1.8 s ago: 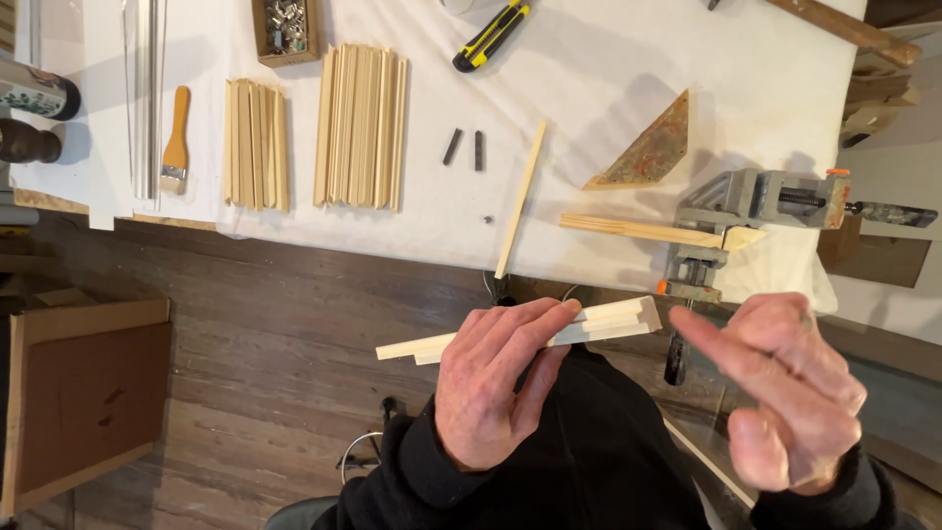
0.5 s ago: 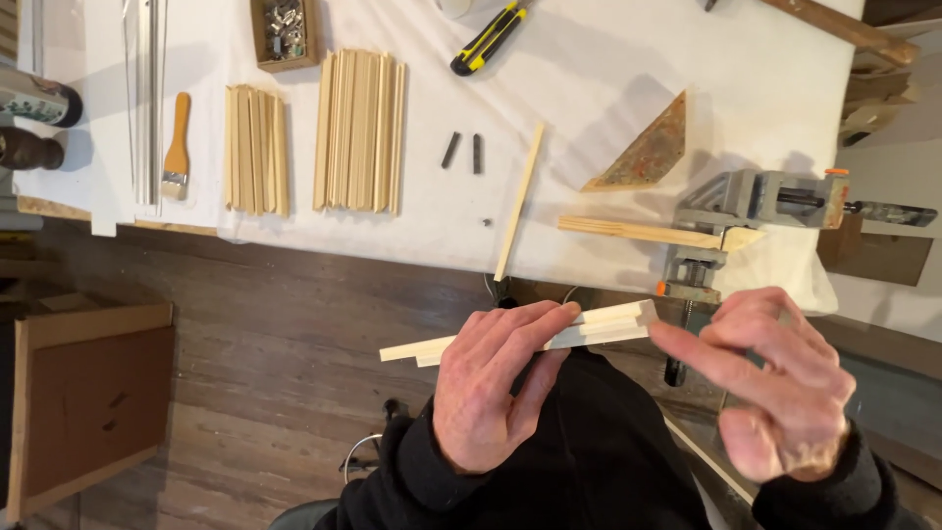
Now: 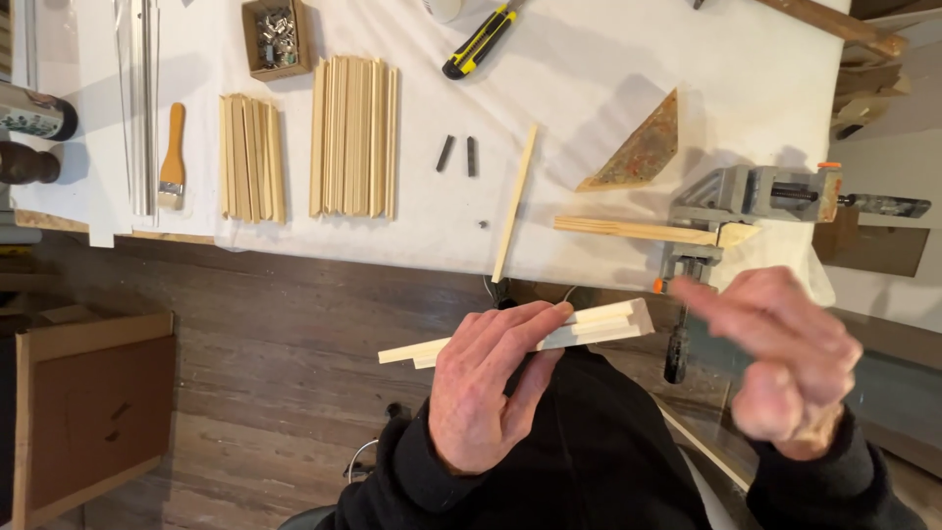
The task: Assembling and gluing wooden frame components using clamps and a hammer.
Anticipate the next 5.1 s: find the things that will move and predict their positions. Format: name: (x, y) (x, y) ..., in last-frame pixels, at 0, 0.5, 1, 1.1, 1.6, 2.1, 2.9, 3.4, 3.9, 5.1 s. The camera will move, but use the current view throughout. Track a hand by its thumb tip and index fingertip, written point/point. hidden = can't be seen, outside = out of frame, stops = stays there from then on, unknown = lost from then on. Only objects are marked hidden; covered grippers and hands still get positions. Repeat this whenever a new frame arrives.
long thin wooden strip: (508, 333) (454, 302) (446, 279) (447, 275) (394, 265) (369, 365) (349, 349) (364, 340) (487, 344) (747, 257)
short thin wooden strip: (548, 340) (479, 311) (468, 293) (468, 289) (405, 264) (383, 359) (366, 347) (383, 338) (505, 349) (737, 291)
thin wooden stick: (514, 203) (514, 203) (514, 203) (514, 203) (474, 254) (547, 283) (513, 230) (498, 213) stops
left hand: (555, 355)/(562, 304) (488, 317)/(489, 275) (481, 294)/(484, 256) (480, 291)/(484, 254) (411, 279)/(408, 248) (387, 358)/(379, 334) (374, 348)/(373, 323) (391, 343)/(393, 318) (523, 353)/(535, 323) (753, 313)/(798, 299)
right hand: (754, 340)/(699, 284) (558, 329)/(554, 311) (556, 320)/(571, 316) (553, 340)/(553, 326) (512, 317)/(500, 308) (481, 290)/(478, 277) (481, 308)/(495, 303) (512, 349)/(513, 329) (653, 378)/(642, 382) (750, 249)/(720, 238)

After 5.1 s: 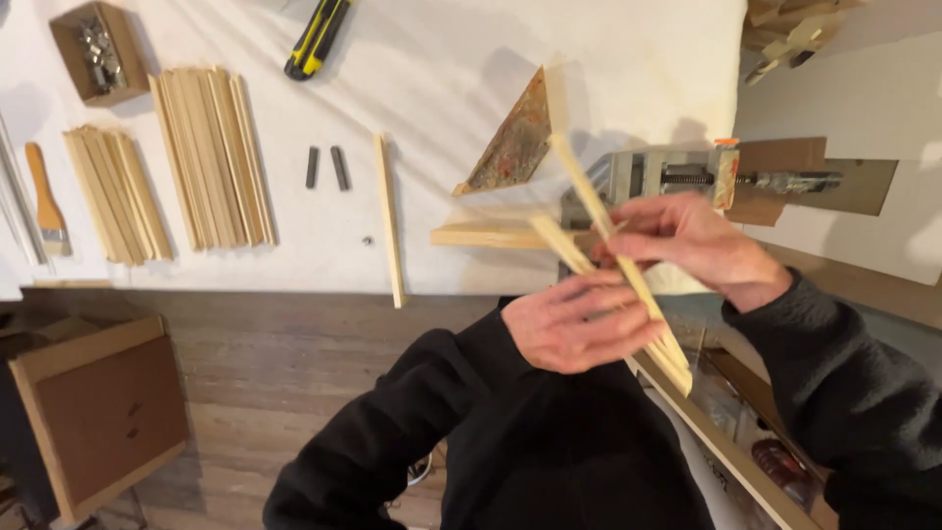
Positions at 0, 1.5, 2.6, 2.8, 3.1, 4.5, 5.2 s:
long thin wooden strip: (621, 258) (629, 110) (630, 109) (636, 107) (634, 111) (649, 107) (636, 105)
short thin wooden strip: (606, 300) (522, 233) (543, 224) (543, 224) (543, 224) (543, 224) (517, 233)
paint-stained triangular plate: (515, 143) (515, 143) (515, 143) (523, 138) (597, 152) (608, 184) (582, 200)
left hand: (619, 327)/(658, 314) (541, 257)/(545, 233) (490, 157)/(488, 118) (499, 159)/(501, 121) (565, 168)/(574, 122) (561, 221)/(558, 168) (484, 260)/(506, 223)
right hand: (619, 250)/(596, 234) (619, 121)/(634, 101) (626, 114)/(635, 93) (629, 114)/(639, 90) (631, 115)/(638, 87) (649, 122)/(643, 95) (603, 232)/(557, 189)

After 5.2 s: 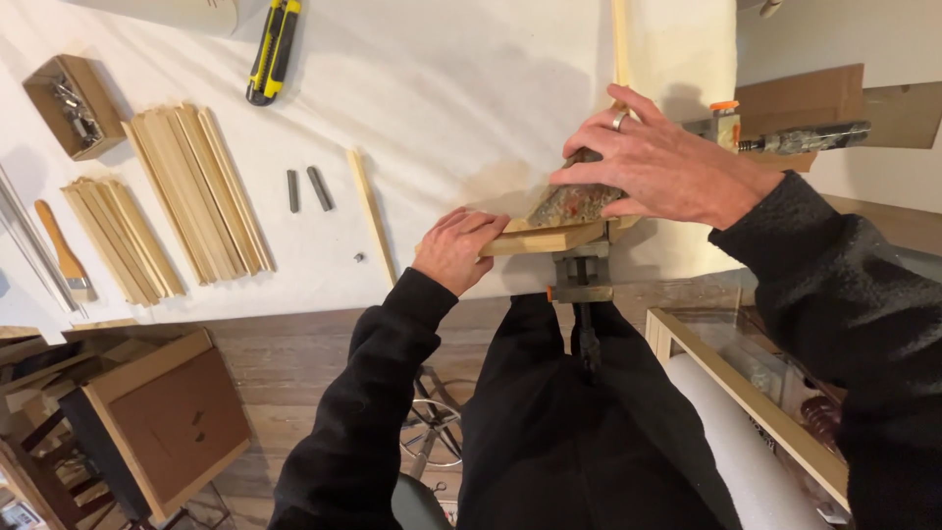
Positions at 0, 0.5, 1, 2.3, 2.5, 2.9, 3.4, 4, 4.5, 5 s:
short thin wooden strip: (515, 228) (515, 225) (515, 228) (538, 217) (546, 225) (542, 232) (533, 226) stops
paint-stained triangular plate: (577, 191) (578, 192) (577, 191) (587, 169) (593, 168) (584, 171) (582, 172) stops
black clamp screw handle: (589, 347) (589, 347) (589, 347) (589, 347) (589, 347) (590, 366) (585, 364) (587, 365) (583, 358) (578, 360)
left hand: (486, 257)/(504, 218) (487, 258)/(503, 217) (489, 259)/(514, 236) (548, 256)/(571, 237) (558, 255)/(577, 238) (566, 257)/(573, 241) stops
right hand: (606, 220)/(550, 180) (599, 222)/(557, 180) (596, 215)/(559, 178) (661, 251)/(666, 225) (598, 353)/(624, 322) (574, 376)/(604, 363) (581, 368)/(593, 351) (593, 366)/(589, 351) (585, 363)/(582, 350) (588, 363)/(573, 355)

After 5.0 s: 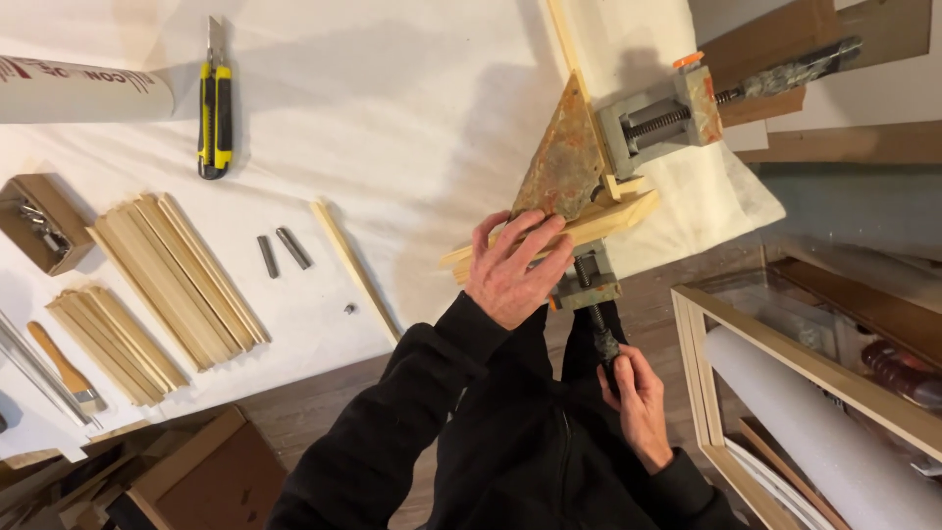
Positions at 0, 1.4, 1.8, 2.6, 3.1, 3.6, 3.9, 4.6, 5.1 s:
paint-stained clamp screw handle: (807, 68) (807, 68) (807, 68) (807, 68) (794, 98) (811, 94) (804, 96) (823, 96) (809, 107)
left hand: (568, 253)/(568, 237) (611, 265)/(615, 203) (616, 257)/(615, 196) (610, 257)/(608, 195) (609, 256)/(605, 198) stops
right hand: (622, 357)/(604, 351) (626, 52)/(619, 34) (584, 16)/(575, 5) (760, 113)/(752, 54) (809, 78)/(804, 113) (798, 106)/(779, 82) (787, 79)/(788, 126) (791, 97)/(772, 96) (755, 121)/(770, 94)

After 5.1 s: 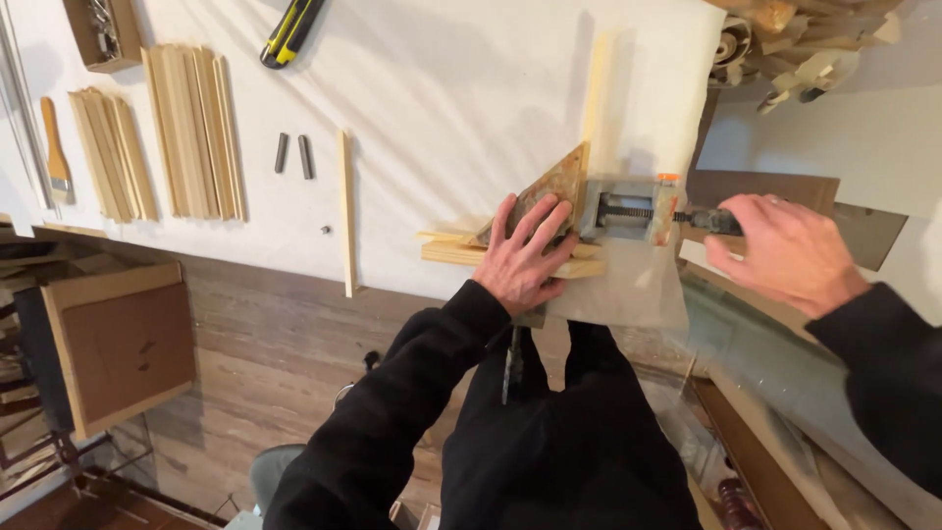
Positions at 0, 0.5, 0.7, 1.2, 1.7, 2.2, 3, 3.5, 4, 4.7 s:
paint-stained triangular plate: (549, 200) (547, 197) (558, 192) (565, 183) (567, 184) (539, 207) stops
black clamp screw handle: (512, 372) (512, 372) (512, 372) (517, 379) (517, 380) hidden hidden (517, 388) (527, 383) (549, 370)
paint-stained clamp screw handle: (729, 222) (719, 211) (696, 193) (696, 193) (696, 193) (696, 193) (696, 193) (696, 193) (696, 193) hidden
left hand: (555, 286)/(572, 239) (559, 284)/(568, 233) (547, 273)/(568, 229) (557, 269)/(574, 225) (557, 274)/(577, 231) (430, 229)/(448, 213) (428, 238)/(448, 235) stops
right hand: (717, 231)/(738, 214) (703, 233)/(734, 202) (650, 316)/(664, 311) (524, 376)/(502, 392) (502, 370)/(540, 371) (489, 292)/(578, 271) (492, 287)/(555, 270) (498, 393)/(514, 375) (477, 300)/(559, 281) (489, 287)/(549, 264)

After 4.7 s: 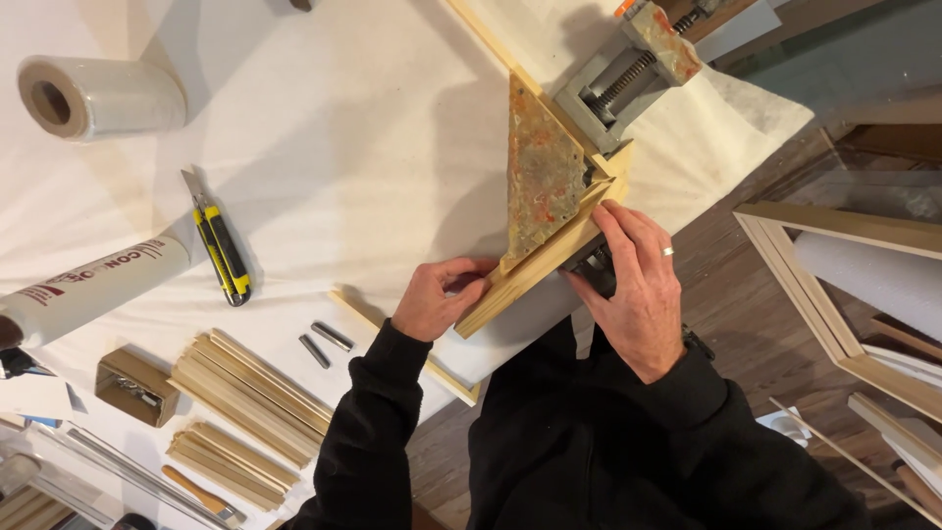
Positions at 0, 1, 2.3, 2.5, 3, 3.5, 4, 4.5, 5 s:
short thin wooden strip: (530, 250) (526, 244) (520, 245) (520, 245) (514, 247) (519, 251) (516, 252) (514, 250) (507, 255)
left hand: (483, 282)/(494, 264) (484, 279)/(491, 259) (480, 274)/(489, 256) (479, 276)/(488, 256) (474, 276)/(485, 254) (476, 279)/(488, 256) (475, 278)/(487, 256) (473, 278)/(481, 257) (466, 281)/(472, 262)
right hand: (569, 274)/(600, 206) (578, 271)/(603, 202) (615, 196)/(645, 170) (613, 176)/(633, 170) (608, 170)/(618, 174) (612, 175)/(620, 171) (635, 169)/(620, 169) (662, 191)/(647, 180) (685, 314)/(700, 290)

